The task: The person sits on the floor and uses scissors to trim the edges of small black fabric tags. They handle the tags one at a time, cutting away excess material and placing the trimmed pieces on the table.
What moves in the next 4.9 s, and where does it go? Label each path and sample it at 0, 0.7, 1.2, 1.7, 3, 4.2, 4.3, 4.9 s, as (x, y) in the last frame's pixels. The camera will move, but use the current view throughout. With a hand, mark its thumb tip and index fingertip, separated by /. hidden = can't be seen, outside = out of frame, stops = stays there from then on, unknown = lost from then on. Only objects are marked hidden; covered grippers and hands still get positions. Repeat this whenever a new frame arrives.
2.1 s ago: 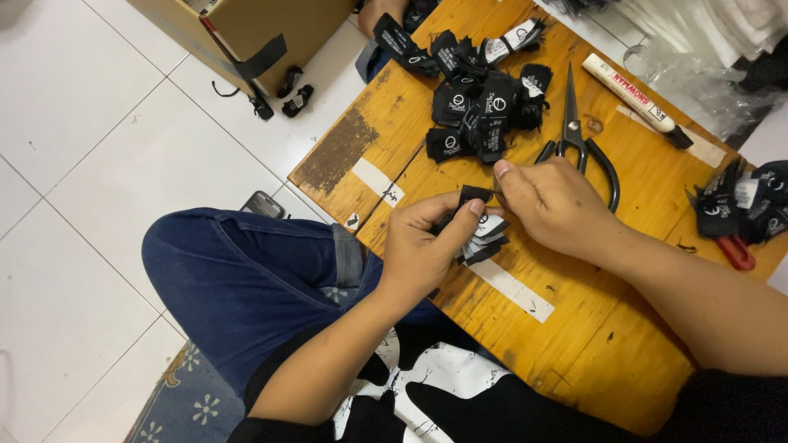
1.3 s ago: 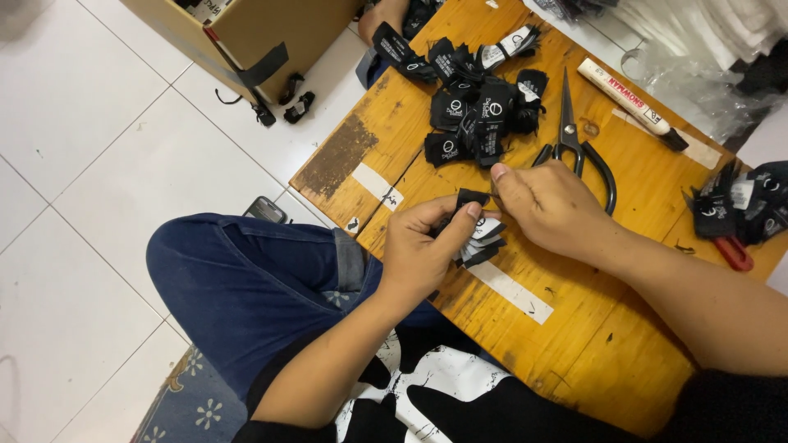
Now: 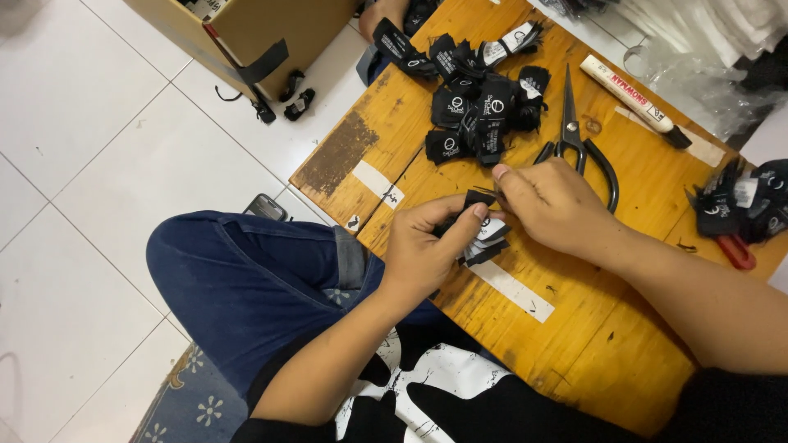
bundle of black and white fabric tags: (484, 231) (486, 233) (485, 233) (488, 234) (486, 234) (437, 237) (434, 235) (461, 247)
small black thread snips: (499, 194) (499, 200) (498, 203) (499, 200) (524, 154) (506, 266) (505, 268) (516, 215)
left hand: (484, 207)/(491, 200) (490, 208)/(497, 199) (490, 208)/(497, 201) (493, 209)/(500, 201) (489, 211)/(493, 203) (362, 203)/(448, 178) (350, 205)/(444, 176) (431, 208)/(474, 184)
right hand: (500, 167)/(531, 222) (499, 161)/(525, 223) (498, 163)/(524, 224) (499, 167)/(527, 223) (512, 161)/(495, 176) (466, 260)/(463, 256) (461, 272)/(461, 263) (461, 234)/(463, 213)

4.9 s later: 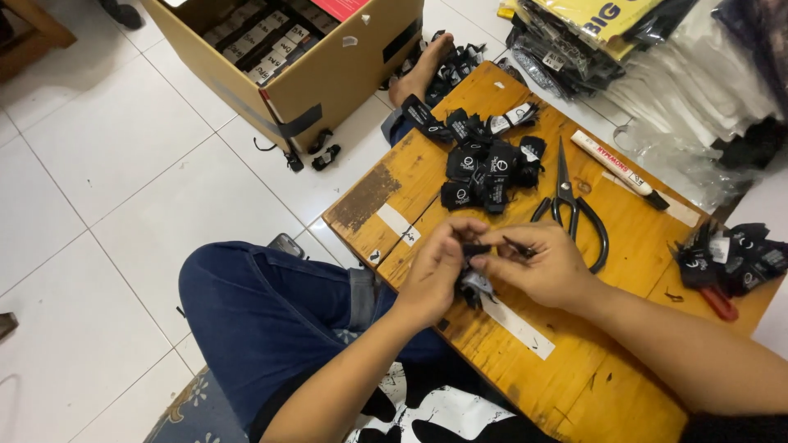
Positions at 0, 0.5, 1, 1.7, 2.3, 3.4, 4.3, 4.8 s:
bundle of black and white fabric tags: (473, 273) (480, 251) (466, 245) (472, 252) (489, 257) (479, 257) (470, 254) (482, 273)
small black thread snips: (520, 249) (540, 230) (521, 237) (524, 225) (530, 228) (535, 229) (541, 234) (532, 238)
left hand: (450, 236)/(485, 222) (481, 241)/(491, 255) (455, 228)/(482, 228) (381, 243)/(470, 190) (466, 239)/(501, 260) (469, 237)/(482, 239) (453, 230)/(457, 199) (497, 256)/(496, 243)
right hand: (473, 263)/(475, 245) (489, 235)/(494, 226) (477, 259)/(486, 221) (478, 244)/(473, 230) (483, 252)/(479, 233) (491, 235)/(491, 227) (491, 232)/(492, 227) (488, 247)/(489, 237)

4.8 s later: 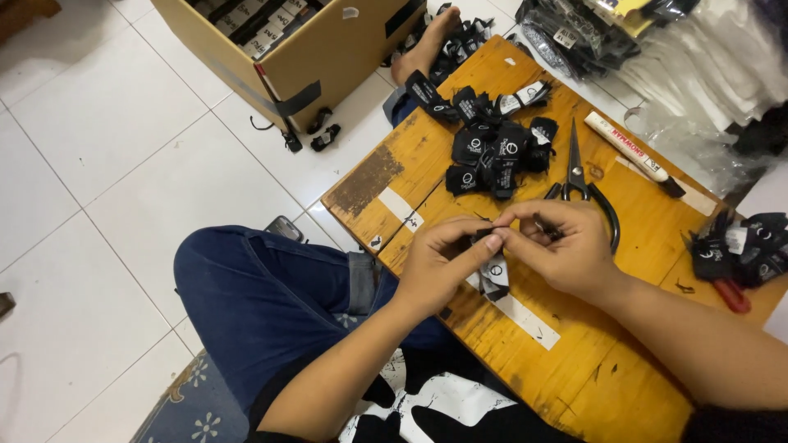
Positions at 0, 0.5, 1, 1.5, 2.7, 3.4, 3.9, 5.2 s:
bundle of black and white fabric tags: (490, 262) (471, 259) (471, 245) (470, 244) (474, 244) stops
small black thread snips: (545, 226) (529, 221) (515, 230) stops
left hand: (508, 245)/(506, 231) (483, 234)/(499, 237) (487, 233)/(497, 242) (492, 235)/(503, 226) (495, 237)/(503, 237) (494, 234)/(502, 232) (502, 237)/(507, 233) (499, 240)/(508, 235)
right hand: (497, 235)/(499, 225) (536, 187)/(517, 243) (517, 206)/(524, 256) (515, 205)/(529, 256) (513, 206)/(528, 257) (517, 207)/(535, 257) (520, 206)/(534, 261) (516, 199)/(542, 255)

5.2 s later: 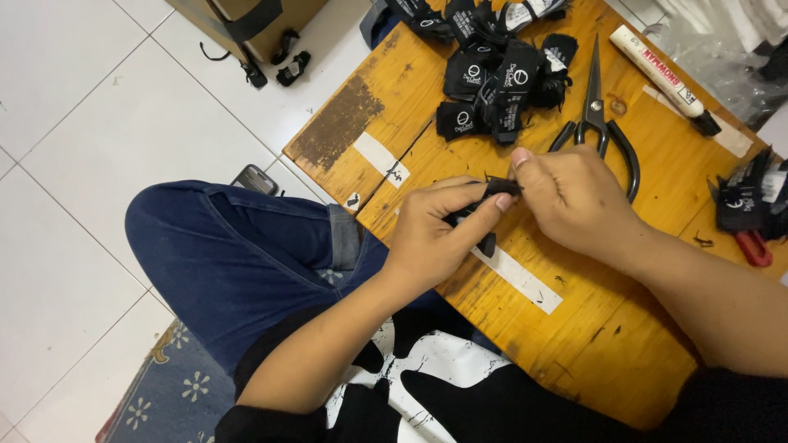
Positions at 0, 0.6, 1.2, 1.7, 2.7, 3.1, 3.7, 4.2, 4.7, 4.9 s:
small black thread snips: (515, 187) (515, 187) (514, 187) (527, 171) (514, 183) (513, 184) (517, 180) (515, 187) stops
right hand: (524, 146)/(551, 213) (524, 146)/(550, 214) (525, 147)/(547, 212) (535, 132)/(545, 204) (524, 148)/(546, 212) stops

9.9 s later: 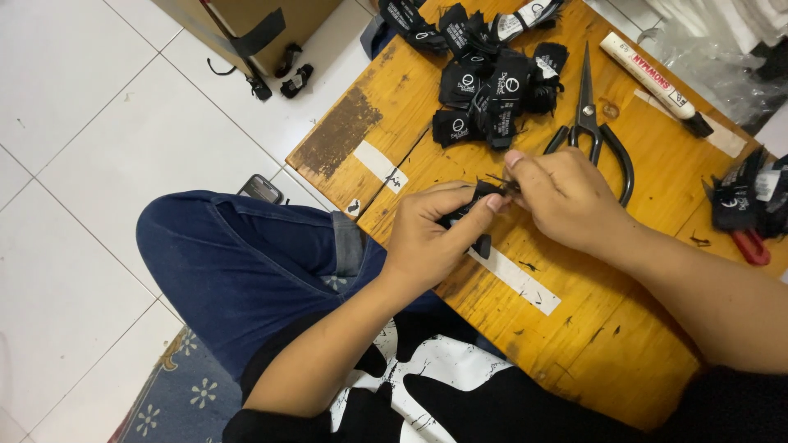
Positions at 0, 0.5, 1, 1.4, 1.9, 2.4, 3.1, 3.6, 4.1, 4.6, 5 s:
small black thread snips: (510, 185) (507, 194) (506, 194) (523, 155) (545, 209) (553, 169) (553, 189) (554, 169) (549, 167) (556, 160) (557, 161)
left hand: (500, 197)/(506, 196) (495, 205)/(501, 204) (494, 209)/(502, 206) (491, 192)/(501, 196) (435, 171)/(491, 170) (475, 202)/(460, 135) (443, 174)/(465, 151) (492, 198)/(495, 198) (502, 206)/(505, 202) (489, 190)/(497, 193) (501, 206)/(504, 205)
right hand: (512, 151)/(538, 217) (512, 157)/(532, 218) (509, 156)/(527, 217) (518, 125)/(525, 193) (486, 232)/(484, 220) (488, 194)/(504, 175) (489, 192)/(492, 184) (500, 187)/(497, 181) (492, 189)/(491, 178) (507, 160)/(496, 158) (495, 168)/(493, 162)

